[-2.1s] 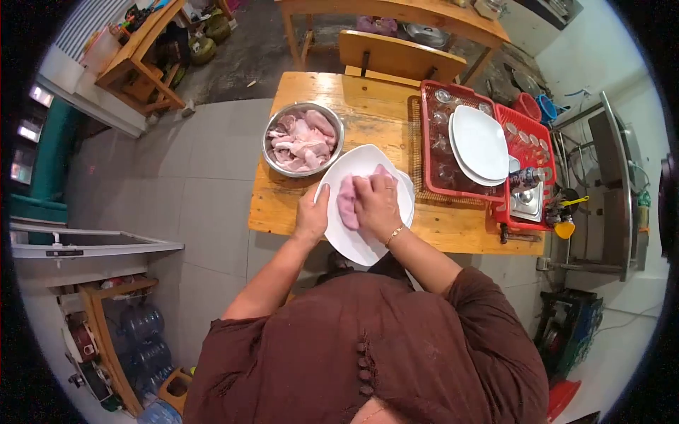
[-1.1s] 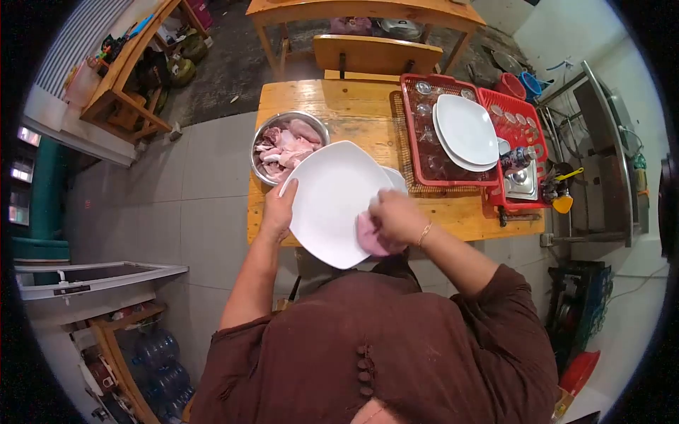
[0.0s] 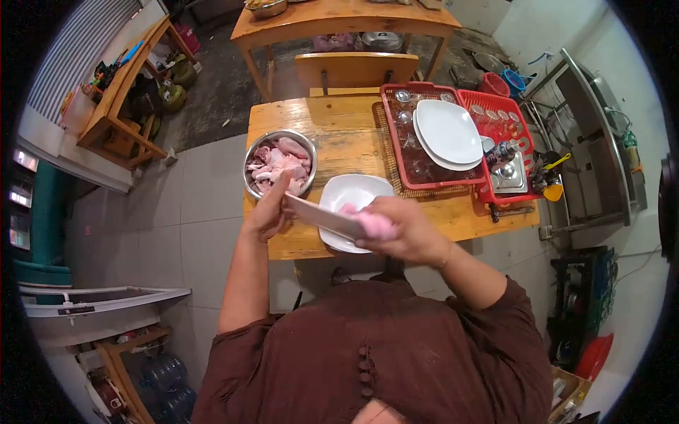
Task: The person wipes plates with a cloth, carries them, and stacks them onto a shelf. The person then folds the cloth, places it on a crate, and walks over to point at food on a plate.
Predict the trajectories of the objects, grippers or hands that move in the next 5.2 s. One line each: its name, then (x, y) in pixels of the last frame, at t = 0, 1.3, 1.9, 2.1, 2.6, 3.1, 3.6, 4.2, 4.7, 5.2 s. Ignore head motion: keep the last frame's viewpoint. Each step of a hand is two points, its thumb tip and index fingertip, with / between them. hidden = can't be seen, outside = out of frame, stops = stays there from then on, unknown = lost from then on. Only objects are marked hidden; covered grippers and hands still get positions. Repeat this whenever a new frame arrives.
pink cloth: (373, 224) (447, 154) (453, 134) (432, 199) (500, 166) (486, 147) (457, 140) (529, 154) (463, 171) (396, 254)
white square plate: (327, 217) (416, 206) (431, 208) (400, 184) (406, 185) (436, 197) (438, 191) (428, 191) (401, 185) (350, 141)
left hand: (284, 174)/(303, 174) (410, 210)/(404, 180) (425, 193)/(421, 175) (375, 179)/(375, 166) (374, 193)/(371, 170) (422, 213)/(417, 186) (438, 190)/(431, 170) (413, 200)/(403, 175) (374, 185)/(367, 164) (307, 137)/(309, 124)
right hand: (365, 243)/(362, 217) (456, 134)/(447, 130) (456, 128)/(451, 117) (435, 215)/(430, 202) (509, 158)/(508, 147) (489, 127)/(483, 119) (456, 128)/(453, 120) (522, 163)/(526, 144) (473, 164)/(468, 157) (404, 221)/(400, 219)

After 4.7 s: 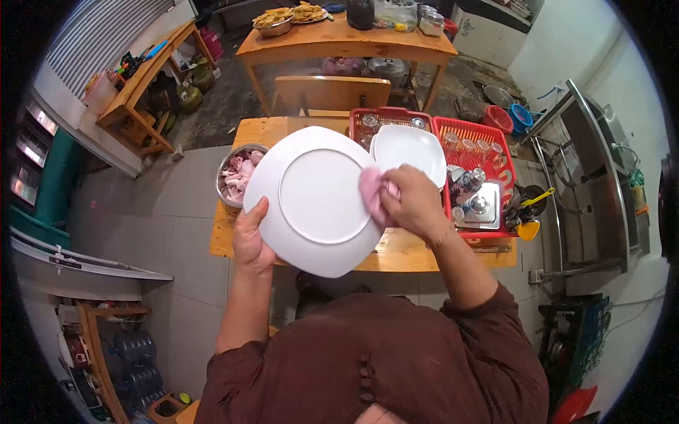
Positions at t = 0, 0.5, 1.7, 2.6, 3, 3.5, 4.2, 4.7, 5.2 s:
pink cloth: (375, 193) (274, 258) (381, 157) (392, 170) (387, 170) (312, 204) (264, 176) (306, 168) (301, 155)
white square plate: (315, 201) (287, 160) (363, 156) (409, 155) stops
white square plate: hidden (290, 219) (290, 219) (307, 228) (306, 238) (296, 236) (275, 201) (245, 178) (272, 199)
left hand: (262, 194)/(271, 177) (231, 152)/(242, 141) (308, 141)/(311, 134) (283, 238)/(269, 235) (277, 251)/(273, 249) (272, 238)/(275, 235) (251, 187)/(262, 185) (236, 177)/(243, 168) (253, 173)/(271, 175)
right hand: (385, 186)/(384, 179) (286, 230)/(286, 228) (371, 179)/(370, 165) (407, 177)/(408, 174) (397, 153)/(393, 165) (310, 219)/(312, 208) (249, 203)/(253, 187) (300, 191)/(307, 181) (306, 158)/(318, 153)

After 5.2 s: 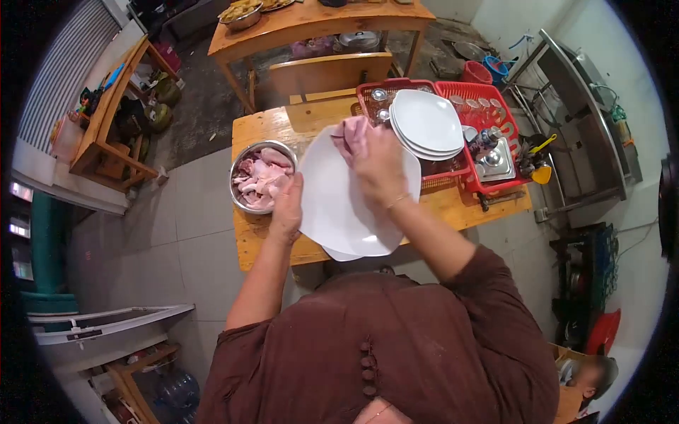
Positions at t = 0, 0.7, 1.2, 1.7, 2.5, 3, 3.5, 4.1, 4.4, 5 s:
pink cloth: (351, 140) (458, 223) (385, 196) (418, 214) (388, 228) (395, 265) (434, 243) (333, 230) (351, 152) (322, 215)
white square plate: (353, 193) (386, 207) (427, 222) (401, 232) (408, 242) (362, 219) (387, 239) (390, 225) (353, 225) (314, 176)
left hand: (299, 170)/(316, 168) (341, 195)/(344, 188) (361, 209)/(368, 199) (352, 222)/(355, 213) (351, 222)/(360, 218) (313, 221)/(314, 214) (321, 214)/(340, 212) (362, 252)/(351, 214) (330, 248)/(329, 219) (289, 201)/(289, 171)
right hand: (360, 142)/(368, 134) (456, 198)/(440, 194) (384, 207)/(391, 174) (420, 210)/(424, 202) (392, 187)/(390, 185) (404, 269)/(404, 261) (445, 245)/(436, 242) (351, 225)/(356, 214) (355, 143)/(357, 138) (334, 204)/(343, 198)

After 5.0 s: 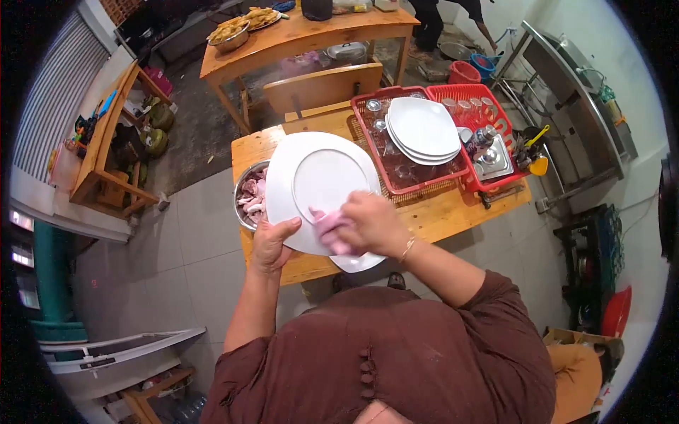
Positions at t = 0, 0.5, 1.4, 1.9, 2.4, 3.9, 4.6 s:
pink cloth: (332, 230) (288, 207) (327, 206) (373, 154) (471, 106) (372, 217) (289, 143)
white square plate: (323, 193) (340, 219) (301, 174) (320, 172) (420, 100) (424, 124) (424, 124)
white square plate: (358, 260) (358, 260) (358, 260) (358, 260) (358, 260) (343, 219) (278, 267)
left hand: (300, 219)/(296, 190) (314, 236)/(312, 198) (259, 176)/(267, 166) (281, 179)/(291, 172) (349, 169)/(341, 167) (305, 234)/(312, 233) (227, 272)/(239, 263)
right hand: (343, 218)/(351, 212) (301, 198)/(296, 185) (329, 212)/(332, 204) (369, 135)/(377, 127) (468, 105)/(459, 94) (359, 254)/(353, 244) (289, 156)/(285, 143)

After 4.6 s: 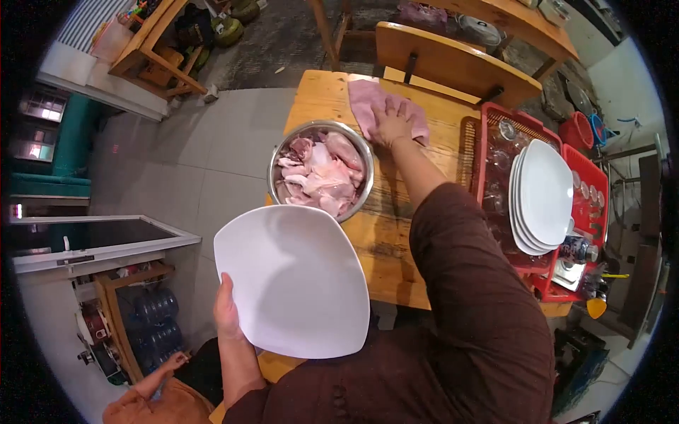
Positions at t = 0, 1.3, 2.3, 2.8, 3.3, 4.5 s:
pink cloth: (380, 109) (354, 97) (420, 280) (519, 308) (406, 308) (390, 267)
white square plate: (293, 281) (303, 264) (292, 275) (362, 295) (213, 288) (180, 177)
metal bowl of raw chicken: (320, 172) (320, 172) (320, 172) (320, 172) (320, 172) (419, 203)
left hand: (225, 269)/(246, 256) (232, 247)/(254, 237) (198, 246)/(226, 226) (237, 256)/(270, 233) (147, 282)/(166, 253) (138, 173)/(162, 160)
right hand: (372, 125)/(375, 105) (362, 105)/(360, 94) (416, 301)/(417, 298) (513, 324)/(511, 317) (403, 287)/(410, 289) (418, 244)/(410, 246)

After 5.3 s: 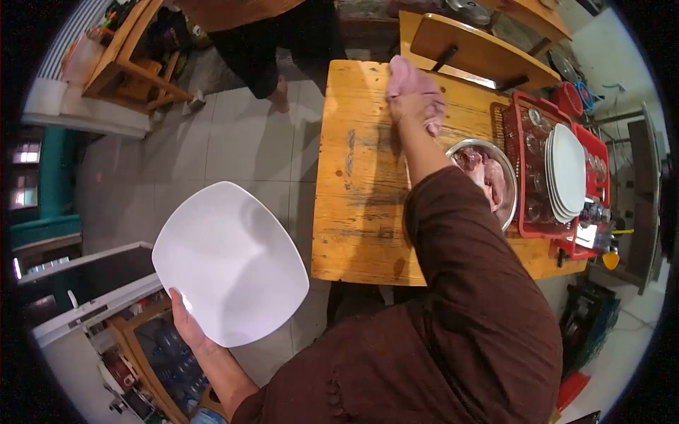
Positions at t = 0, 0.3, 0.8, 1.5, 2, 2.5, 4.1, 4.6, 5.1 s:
pink cloth: (414, 89) (354, 236) (525, 275) (570, 287) (544, 308) (546, 323) (578, 295) (591, 283) (570, 307)
white square plate: (230, 264) (257, 271) (422, 293) (536, 305) (542, 295) (499, 294) (541, 311) (578, 319) (581, 320)
left hand: (172, 286)/(186, 264) (194, 304)/(209, 280) (361, 333)/(374, 301) (534, 288)/(536, 278) (525, 287)/(525, 276) (486, 274)/(487, 263) (541, 320)/(542, 289) (581, 323)/(580, 296) (574, 358)/(585, 345)
right hand: (398, 92)/(405, 87) (359, 260)/(356, 252) (526, 286)/(524, 283) (599, 280)/(592, 261) (519, 312)/(521, 296) (530, 356)/(550, 321) (566, 315)/(568, 301) (596, 293)/(590, 282) (599, 272)/(581, 279)

